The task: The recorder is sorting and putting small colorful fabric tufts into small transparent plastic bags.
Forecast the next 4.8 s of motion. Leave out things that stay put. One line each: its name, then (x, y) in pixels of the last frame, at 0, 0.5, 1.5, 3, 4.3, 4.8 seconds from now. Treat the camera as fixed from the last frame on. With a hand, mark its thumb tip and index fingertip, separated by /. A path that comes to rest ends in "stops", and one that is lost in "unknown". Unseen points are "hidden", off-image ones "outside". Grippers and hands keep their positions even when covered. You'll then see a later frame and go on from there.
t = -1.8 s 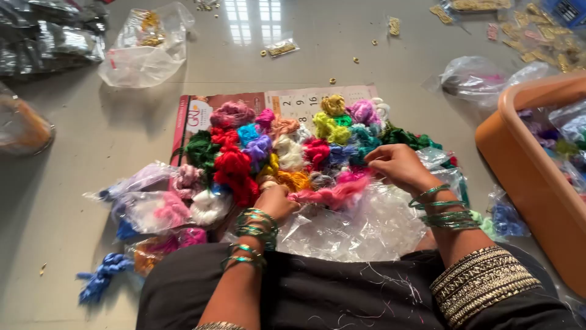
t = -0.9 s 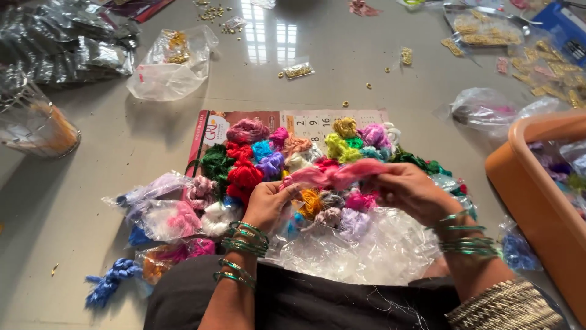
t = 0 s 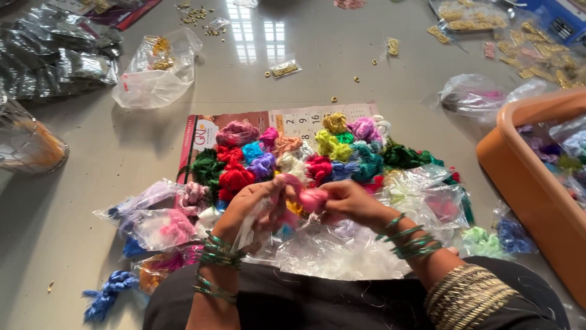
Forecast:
pink thread tuft: (307, 197) (316, 175) (322, 198) (310, 185) (312, 182) (311, 187)
small clear plastic bag: (251, 225) (262, 220) (283, 238) (304, 224) (285, 225) (281, 226)
left hand: (276, 178)/(290, 196) (273, 184)/(280, 193) (310, 199)/(320, 215) (312, 196)/(318, 188) (301, 188)/(309, 194) (300, 188)/(315, 193)
right hand: (321, 209)/(310, 197) (357, 160)/(340, 156) (333, 180)/(318, 178) (324, 200)/(314, 188) (324, 197)/(316, 169) (322, 198)/(310, 176)

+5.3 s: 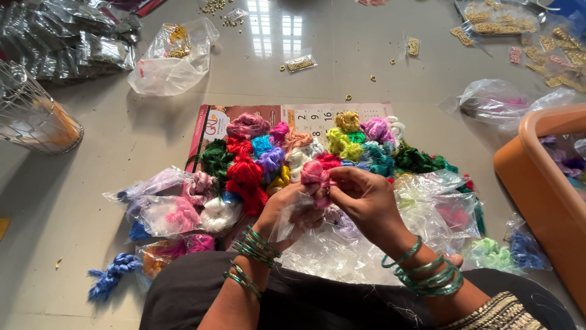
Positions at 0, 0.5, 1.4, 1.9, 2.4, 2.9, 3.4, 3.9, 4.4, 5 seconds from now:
pink thread tuft: (316, 180) (328, 176) (329, 181) (328, 179) (368, 174) (347, 189) (370, 178) (335, 198) (361, 183) (337, 202)
small clear plastic bag: (289, 216) (295, 215) hidden hidden (307, 191) (316, 182) (310, 175) (303, 183) (321, 187) (307, 179)
left hand: (307, 181)/(318, 193) (304, 182)/(316, 193) (330, 192)/(329, 187) (324, 190)/(321, 176) (302, 186)/(296, 168) (318, 186)/(320, 172) (310, 178)/(309, 178) (301, 177)/(300, 173) (316, 185)/(321, 181) (315, 183)/(320, 168)
right hand: (329, 189)/(325, 176) (353, 174)/(343, 169) (347, 175)/(342, 173) (337, 183)/(320, 181) (378, 164)/(364, 166) (344, 185)/(336, 183) (374, 175)/(360, 165) (345, 192)/(327, 180) (365, 173)/(354, 159) (342, 198)/(325, 185)

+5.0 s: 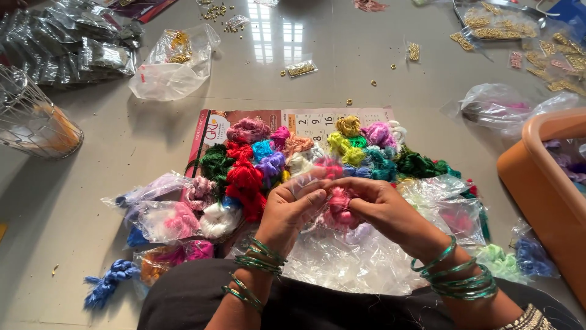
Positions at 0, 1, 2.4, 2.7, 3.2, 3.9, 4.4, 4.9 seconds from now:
pink thread tuft: (340, 207) (356, 183) (363, 190) (372, 172) (339, 197) (366, 229) (341, 228) (347, 229)
small clear plastic bag: (309, 183) (322, 190) (327, 192) (322, 183) (314, 185) (318, 185) (313, 184) (321, 194)
left hand: (317, 188)/(322, 172) (327, 193)/(323, 180) (315, 194)/(319, 191) (313, 187)/(311, 181) (319, 191)/(319, 182) (319, 189)/(320, 182) (319, 187)/(322, 180) (316, 198)/(325, 181)
right hand: (345, 203)/(327, 189) (354, 181)/(361, 171) (383, 173)/(365, 174) (389, 172)/(375, 169) (359, 198)/(345, 187) (371, 207)/(340, 196) (353, 218)/(324, 185) (351, 220)/(324, 203)

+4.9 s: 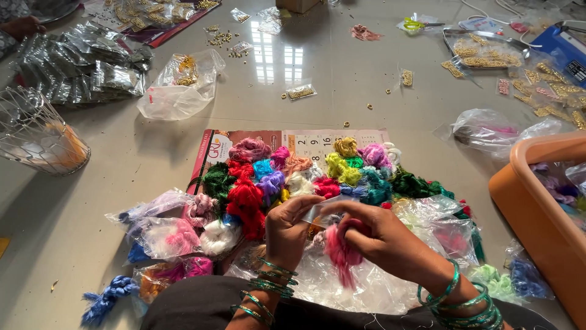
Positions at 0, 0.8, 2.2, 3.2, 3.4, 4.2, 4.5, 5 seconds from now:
pink thread tuft: (342, 246) (356, 218) (354, 190) (325, 187) (330, 189) (364, 188) (346, 197) (345, 210)
small clear plastic bag: (317, 211) (321, 219) (316, 198) (313, 208) (319, 210) (320, 201) (321, 205) (328, 211)
left hand: (313, 215)/(321, 198) (327, 220)/(333, 204) (314, 204)/(317, 193) (323, 213)/(325, 195) (326, 215)/(329, 201) (322, 212)/(326, 190) (324, 213)/(328, 192) (325, 212)/(332, 194)
right hand: (347, 236)/(320, 220) (368, 200)/(362, 211) (381, 183)/(365, 174) (350, 205)/(340, 184) (352, 207)/(343, 191) (388, 184)/(376, 173) (372, 197)/(359, 185) (360, 207)/(348, 204)

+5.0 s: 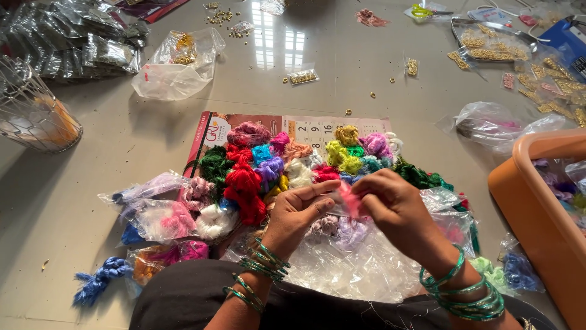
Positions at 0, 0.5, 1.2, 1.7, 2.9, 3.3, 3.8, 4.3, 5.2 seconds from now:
pink thread tuft: (352, 199) (352, 201) (358, 228) (350, 210) (334, 211) (344, 193) (320, 199) (293, 201) (258, 204)
small clear plastic bag: (333, 200) (331, 197) (327, 187) (327, 183) (330, 182) (327, 205) hidden hidden hidden
left hand: (330, 201)/(337, 183) (322, 190)/(334, 181) (314, 187)/(317, 178) (316, 188)/(316, 178) (313, 202)/(316, 172) (312, 206)/(318, 187) (326, 213)/(325, 186) (327, 217)/(334, 202) (251, 200)/(248, 198)
right hand: (367, 197)/(355, 193) (366, 198)/(353, 195) (352, 226)/(342, 218) (338, 209)/(338, 187) (330, 211)/(328, 195) (363, 190)/(349, 184) (331, 217)/(332, 192) (333, 244)/(322, 220) (354, 188)/(349, 175)

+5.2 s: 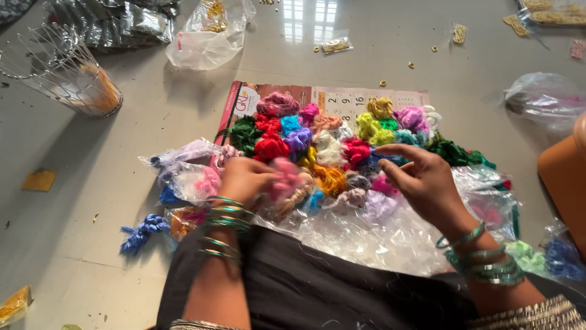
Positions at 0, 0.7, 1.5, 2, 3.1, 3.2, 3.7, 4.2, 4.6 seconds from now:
pink thread tuft: (284, 179) (264, 192) (241, 207) stops
small clear plastic bag: hidden hidden (194, 140) (204, 138) (219, 137) (223, 132) (348, 199) (344, 199) (355, 204)
white thread tuft: (243, 191) (243, 191) (243, 191) (244, 187) (253, 170) (264, 162) (361, 163) (358, 168) (367, 175)
left hand: (277, 176)/(274, 174) (274, 196)/(272, 176) (182, 124)/(184, 125) (184, 125)/(185, 126) (208, 138)/(206, 128) (216, 149)/(215, 134) (361, 205)/(363, 175) (354, 194)/(359, 182) (362, 215)/(360, 198)
right hand: (382, 166)/(377, 154) (357, 213)/(360, 196) (297, 202)/(290, 195) (252, 185)/(243, 176) (267, 174)/(262, 158) (290, 169)/(283, 153) (381, 154)/(366, 141) (377, 162)/(367, 150) (369, 159)/(362, 150)

